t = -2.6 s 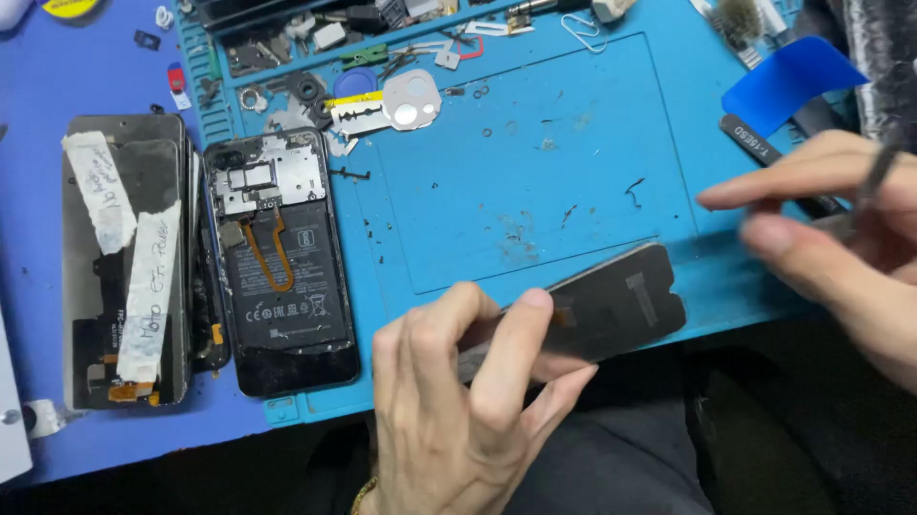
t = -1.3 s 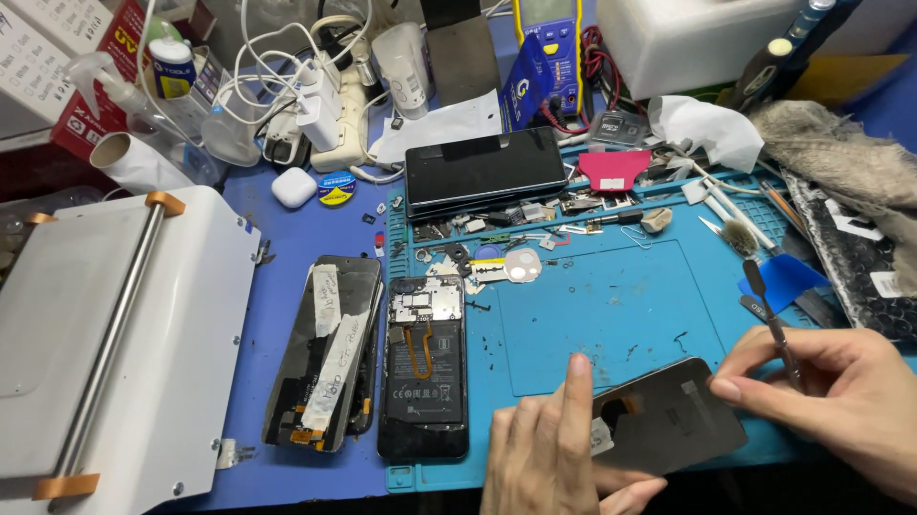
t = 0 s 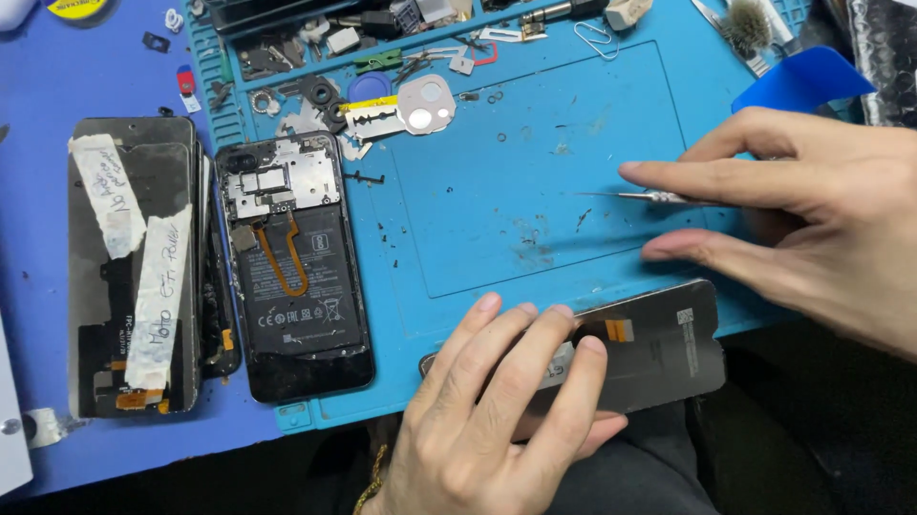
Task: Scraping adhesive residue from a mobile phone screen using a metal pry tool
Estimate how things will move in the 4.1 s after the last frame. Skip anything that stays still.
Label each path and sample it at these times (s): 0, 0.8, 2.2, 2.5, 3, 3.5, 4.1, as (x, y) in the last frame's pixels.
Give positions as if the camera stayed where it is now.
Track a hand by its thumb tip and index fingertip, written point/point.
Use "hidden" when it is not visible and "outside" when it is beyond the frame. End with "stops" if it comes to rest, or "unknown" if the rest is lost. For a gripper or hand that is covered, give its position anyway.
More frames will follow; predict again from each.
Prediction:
phone screen panel with orange flex cable: (580, 358) (583, 341) (597, 342) (589, 331) (597, 335) (599, 358) (584, 353)
metal pry tool: (662, 197) (784, 244) (693, 210) (732, 182) (761, 178) (799, 120) (712, 180)
left hand: (630, 409)/(595, 351) (622, 389)/(591, 336) (631, 400)/(575, 364) (627, 388)/(571, 353) (632, 414)/(578, 331) (628, 421)/(559, 328) (622, 417)/(579, 360)
right hand: (649, 247)/(624, 163) (712, 298)/(685, 281) (674, 226)/(664, 210) (699, 213)/(682, 167) (687, 245)/(701, 258) (723, 184)/(730, 203) (697, 216)/(694, 183)

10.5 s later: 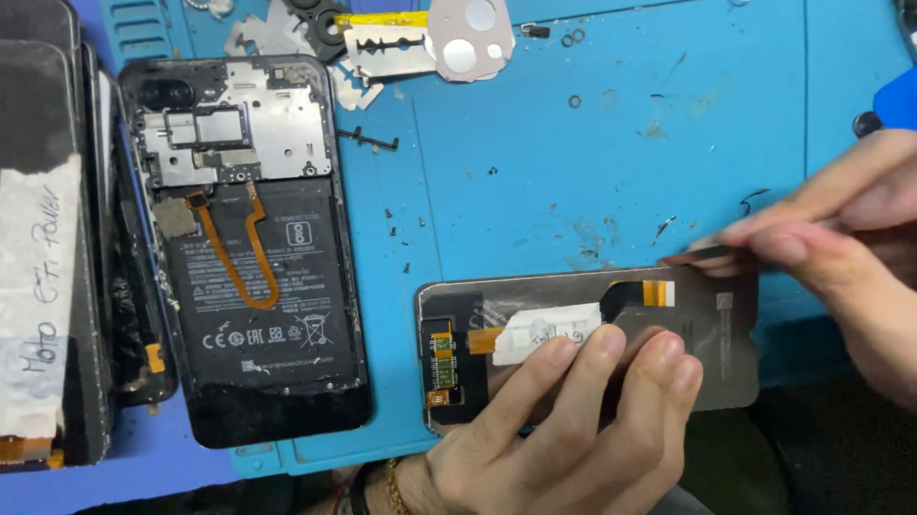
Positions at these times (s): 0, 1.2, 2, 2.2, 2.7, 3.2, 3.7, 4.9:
metal pry tool: (788, 237) (790, 239) (838, 233) (828, 232) (800, 233) (804, 230) (827, 234) (752, 232)
left hand: (686, 361)/(686, 374) (695, 367)/(696, 368) (696, 380)/(701, 370) (691, 367)/(695, 368) (694, 366)/(696, 369) (690, 373)/(693, 376) (694, 377)/(696, 376) (664, 395)/(663, 377)
right hand: (782, 227)/(743, 231) (770, 214)/(752, 225) (831, 219)/(791, 225) (796, 211)/(750, 232) (773, 219)/(751, 226) (794, 218)/(752, 224) (792, 216)/(756, 218) (717, 223)/(703, 248)

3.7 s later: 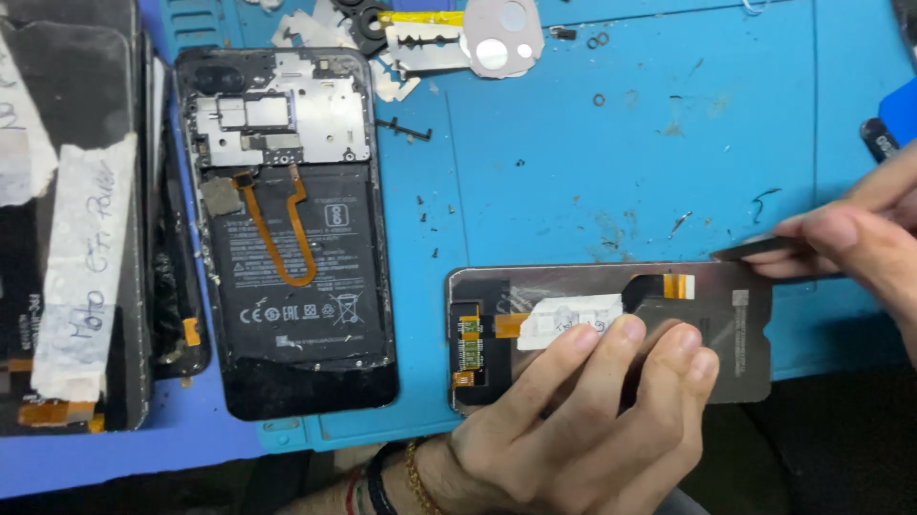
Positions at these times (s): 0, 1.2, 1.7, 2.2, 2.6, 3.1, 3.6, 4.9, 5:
phone screen panel with orange flex cable: (609, 336) (594, 337) (588, 341) (588, 339) (588, 341) (588, 342) (570, 347) (614, 342) (620, 340)
metal pry tool: (825, 235) (754, 229) (774, 227) (753, 223) (760, 226) (701, 233) (640, 240) (668, 234) (685, 233)
left hand: (700, 360)/(702, 358) (672, 372)/(670, 359) (675, 375)/(665, 366) (669, 375)/(665, 362) (672, 379)/(673, 365) (657, 398)/(666, 370) (635, 412)/(653, 373) (668, 422)/(683, 405) (671, 419)/(684, 405)
right hand: (792, 217)/(757, 220) (720, 220)/(706, 246) (742, 224)/(711, 249) (723, 207)/(713, 226) (707, 220)/(666, 250) (645, 213)/(642, 261) (601, 279)/(631, 305) (619, 221)/(661, 230) (629, 219)/(642, 249)

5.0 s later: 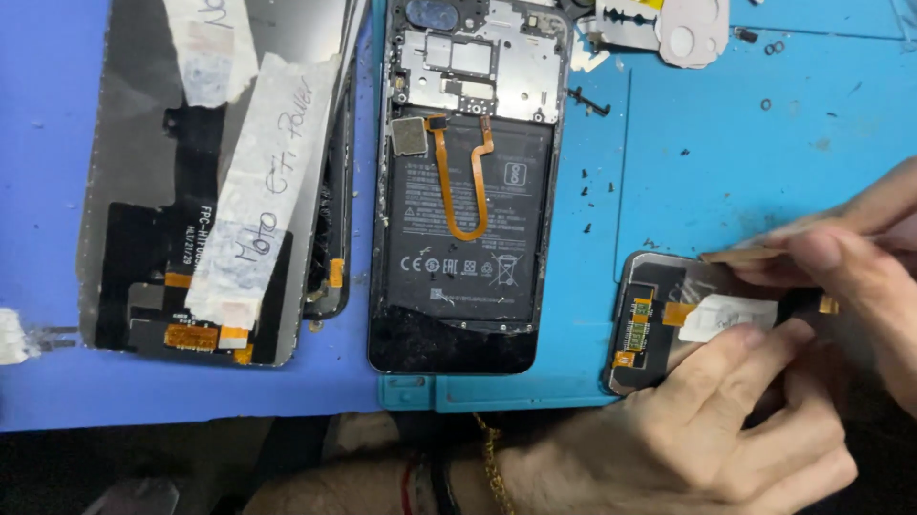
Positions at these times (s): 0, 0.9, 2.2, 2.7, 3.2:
phone screen panel with orange flex cable: (751, 336) (754, 342) (764, 354) (785, 354) (817, 363)
metal pry tool: (831, 243) (803, 236) hidden hidden (886, 311)
left hand: (815, 412)/(815, 402) (820, 410)/(826, 409) (812, 397)/(869, 370) (821, 385)/(869, 386) (890, 440)/(905, 411)
right hand: (777, 223)/(770, 255) (739, 218)/(801, 241) unknown

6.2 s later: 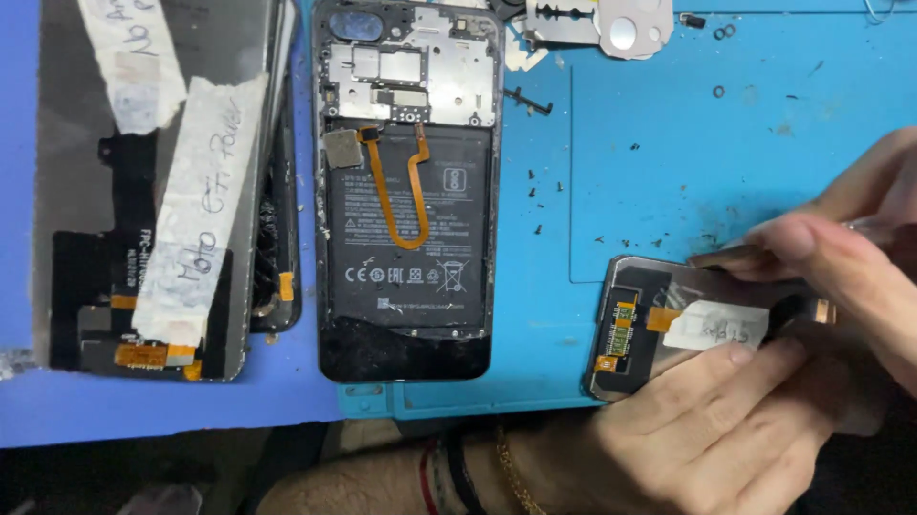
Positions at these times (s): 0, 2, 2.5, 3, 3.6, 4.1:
phone screen panel with orange flex cable: (739, 348) (782, 420) (811, 422) (740, 454) (753, 453) (778, 456)
metal pry tool: (824, 236) hidden (894, 268) (905, 291) (868, 366) (879, 372)
left hand: (818, 433)/(835, 384) (786, 488)/(819, 497) (813, 401)/(823, 392) (785, 455)/(792, 447) (813, 439)/(794, 450) (832, 456)/(805, 455)

